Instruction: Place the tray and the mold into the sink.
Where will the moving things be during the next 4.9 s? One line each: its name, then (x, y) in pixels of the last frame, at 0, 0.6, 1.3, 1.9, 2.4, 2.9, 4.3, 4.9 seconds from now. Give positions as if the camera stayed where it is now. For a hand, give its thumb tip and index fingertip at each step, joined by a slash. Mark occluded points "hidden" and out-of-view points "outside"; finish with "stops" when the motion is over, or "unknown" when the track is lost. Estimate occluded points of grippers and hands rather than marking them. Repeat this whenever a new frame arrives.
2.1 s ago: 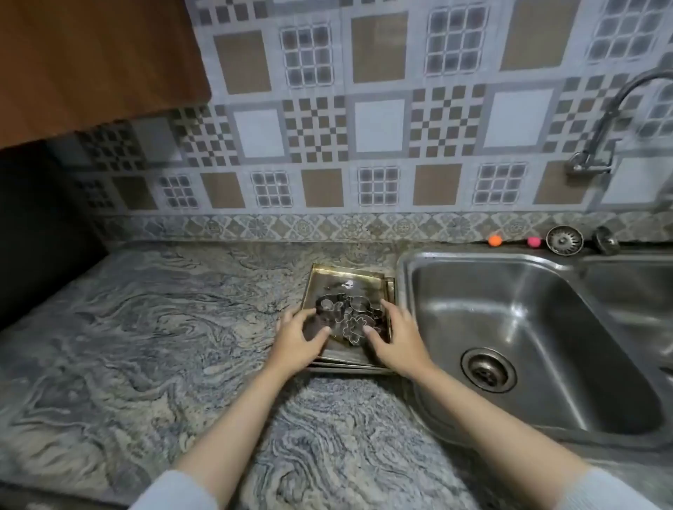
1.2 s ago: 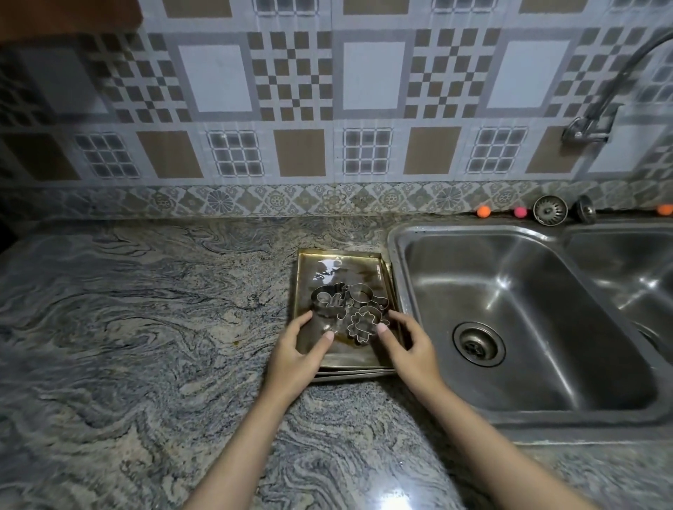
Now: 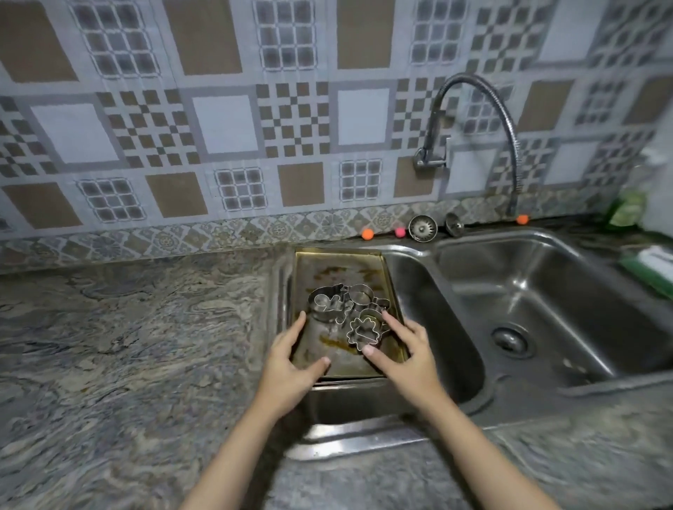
metal baking tray: (343, 313) (496, 307) (522, 288) (510, 309) (507, 313) stops
bunch of metal cookie cutter molds: (351, 313) (516, 304) (548, 283) (534, 299) (534, 307) (543, 307) (547, 308) (557, 297)
left hand: (333, 361)/(307, 315) (503, 348)/(460, 308) (536, 325)/(498, 298) (525, 339)/(487, 316) (514, 336)/(484, 309) (518, 324)/(513, 294) (521, 330)/(507, 306) (525, 320)/(504, 304)
right hand: (365, 349)/(381, 311) (531, 337)/(540, 305) (563, 308)/(561, 285) (542, 323)/(543, 308) (536, 338)/(539, 307) (556, 353)/(519, 306) (540, 342)/(524, 318) (544, 329)/(530, 309)

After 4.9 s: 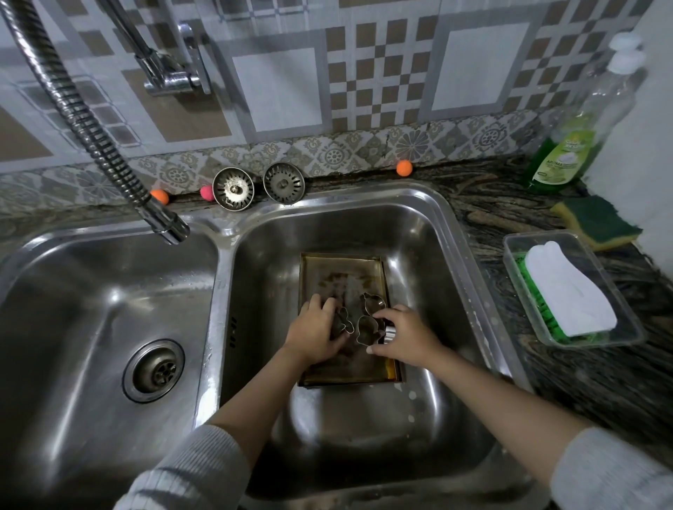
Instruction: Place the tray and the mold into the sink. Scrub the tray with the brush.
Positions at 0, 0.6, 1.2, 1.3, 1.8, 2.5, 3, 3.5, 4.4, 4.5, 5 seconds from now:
metal baking tray: (345, 315) (345, 315) (345, 315) (345, 315) (347, 316) (356, 315) (351, 299) (387, 311) (367, 282) (358, 287) (377, 304)
bunch of metal cookie cutter molds: (364, 325) (369, 423) (366, 444) (372, 447) (359, 477) stops
white scrub brush with green bristles: (566, 290) (566, 290) (566, 290) (566, 290) (566, 290) (553, 276) (566, 258) (400, 260) (339, 322) (361, 314) (399, 265)
left hand: (350, 332)/(337, 304) (343, 424)/(342, 380) (348, 442)/(353, 385) (348, 422)/(350, 380) (311, 357)/(313, 335) (322, 329)/(317, 295) (308, 326)/(304, 284) (331, 332)/(330, 292) (317, 316)/(308, 276) (306, 319)/(299, 280) (322, 331)/(313, 289)
right hand: (366, 350)/(372, 312) (386, 410)/(385, 392) (386, 434)/(374, 408) (387, 433)/(373, 405) (426, 332)/(420, 305) (550, 281)/(554, 252) (567, 240)/(575, 215) (410, 237)/(401, 207) (344, 299)/(331, 265) (369, 289)/(357, 260) (408, 240)/(400, 212)

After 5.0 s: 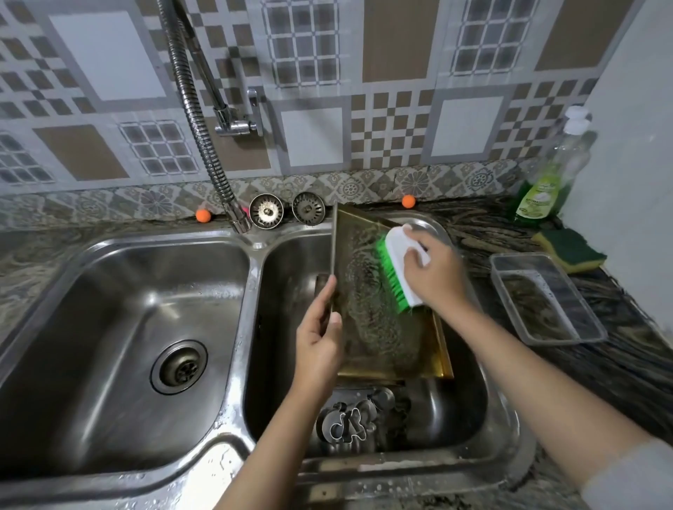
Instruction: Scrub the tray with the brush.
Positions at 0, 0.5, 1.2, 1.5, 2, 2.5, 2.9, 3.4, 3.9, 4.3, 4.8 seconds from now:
metal baking tray: (384, 300) (377, 293) (351, 276) (377, 304) (352, 285) (340, 282) (362, 279) (377, 297) (365, 324) (378, 334) (381, 331)
white scrub brush with green bristles: (403, 267) (408, 250) (345, 305) (361, 279) (331, 314) (447, 240) (429, 265) (423, 264) (383, 287) (400, 278) (401, 275)
left hand: (341, 311)/(335, 278) (336, 310)/(332, 277) (316, 296)/(309, 263) (339, 313)/(333, 281) (315, 309)/(306, 274) (291, 308)/(282, 277) (307, 304)/(299, 273) (359, 279)/(351, 248) (352, 259)/(348, 258) (343, 287)/(331, 257) (343, 280)/(333, 249)
right hand: (410, 248)/(404, 227) (419, 230)/(413, 216) (357, 287)/(349, 268) (374, 259)/(370, 240) (340, 289)/(332, 267) (455, 225)/(456, 191) (404, 291)/(404, 258) (403, 301)/(391, 274) (367, 342)/(363, 304) (397, 271)/(407, 238) (398, 259)/(415, 231)

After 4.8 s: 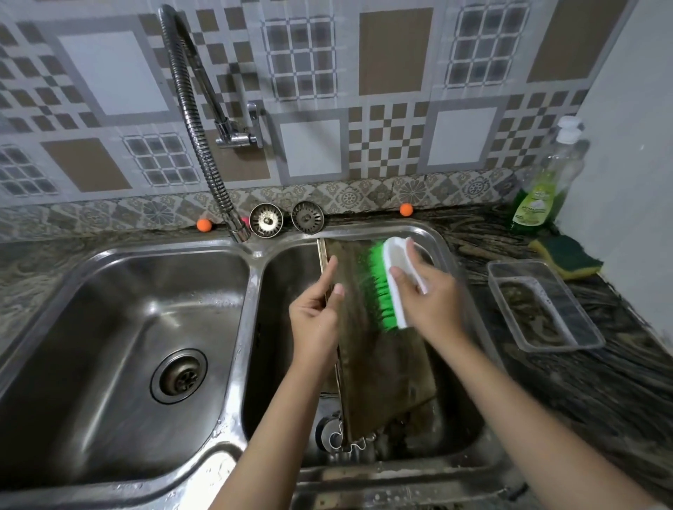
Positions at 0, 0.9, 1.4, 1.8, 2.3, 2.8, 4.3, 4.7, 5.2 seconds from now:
metal baking tray: (379, 339) (373, 361) (354, 338) (365, 338) (368, 326) (204, 321) (180, 380) stops
metal baking tray: (343, 376) (343, 376) (343, 376) (343, 376) (343, 376) (343, 376) (355, 336) (363, 328) (368, 307)
white scrub brush with green bristles: (397, 283) (370, 335) (402, 327) (421, 305) (450, 305) (339, 320) (420, 340) (485, 307) (532, 298)
left hand: (341, 287)/(330, 257) (338, 305)/(333, 281) (342, 297)/(335, 266) (371, 274)/(382, 266) (312, 335)/(315, 314) (141, 338)/(142, 316) (322, 343)/(325, 339) (331, 327)/(331, 302) (325, 317)/(318, 282)
right hand: (394, 267)/(411, 239) (369, 326)/(389, 286) (350, 393)/(365, 328) (386, 348)/(385, 312) (409, 336)/(415, 303) (324, 330)/(343, 287) (415, 340)/(425, 305) (482, 300)/(498, 268) (516, 289)/(527, 263)

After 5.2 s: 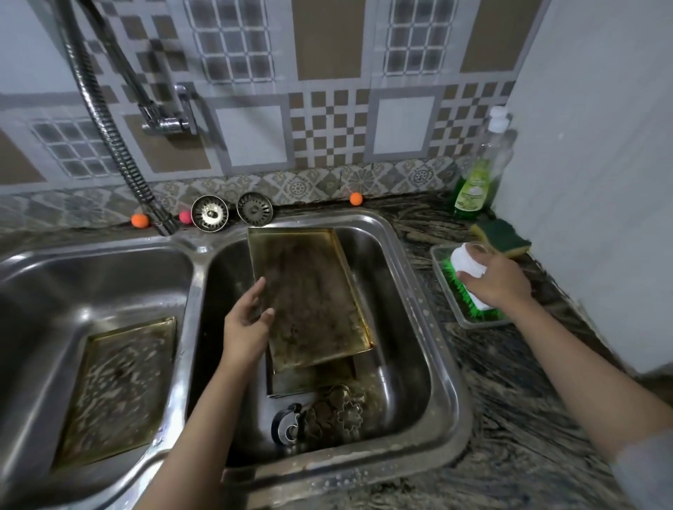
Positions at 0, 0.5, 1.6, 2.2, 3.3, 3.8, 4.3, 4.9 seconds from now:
metal baking tray: (309, 297) (317, 300) (291, 314) (280, 291) (249, 306) (240, 308) (278, 320) (293, 374)
white scrub brush with green bristles: (470, 279) (365, 292) (332, 270) (304, 286) (321, 312) (353, 323) (367, 292) (350, 299)
left hand: (273, 311)/(264, 275) (280, 311)/(268, 275) (258, 315)/(255, 276) (268, 311)/(260, 278) (225, 312)/(219, 279) (202, 313)/(197, 289) (231, 328)/(235, 297) (302, 285)/(313, 266)
right hand: (456, 271)/(466, 246) (355, 280)/(367, 240) (323, 261)/(344, 230) (294, 276)/(320, 240) (312, 304)/(333, 267) (339, 322)/(356, 274) (333, 324)/(335, 288) (322, 346)/(312, 324)

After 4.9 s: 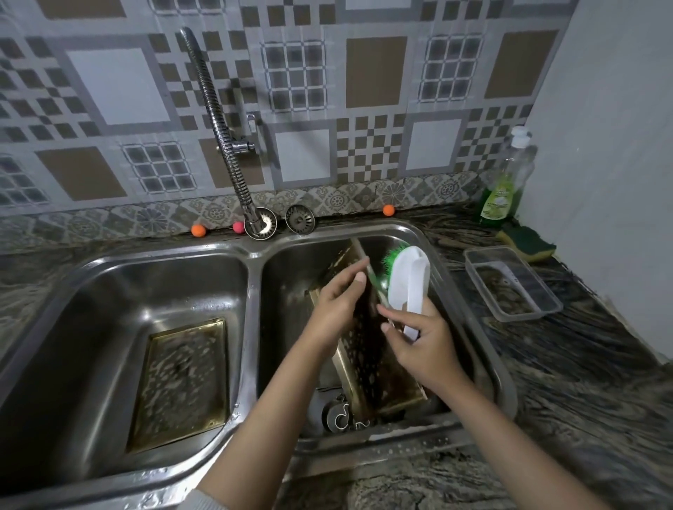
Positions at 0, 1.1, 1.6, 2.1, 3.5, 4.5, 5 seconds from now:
metal baking tray: (370, 342) (366, 335) (342, 311) (331, 308) (309, 329) (175, 355) (183, 367)
white scrub brush with green bristles: (407, 286) (402, 277) (360, 317) (316, 353) (379, 310) (295, 300) (324, 307)
left hand: (367, 273)/(373, 259) (320, 291)/(311, 261) (304, 279)/(294, 253) (289, 279)/(282, 252) (263, 309)/(265, 288) (126, 364)/(127, 342) (174, 335)/(173, 324)
right hand: (382, 327)/(375, 307) (394, 269)/(412, 240) (356, 313)/(373, 274) (312, 358)/(326, 314) (345, 338)/(345, 307) (290, 295)/(299, 271) (327, 297)/(333, 275)

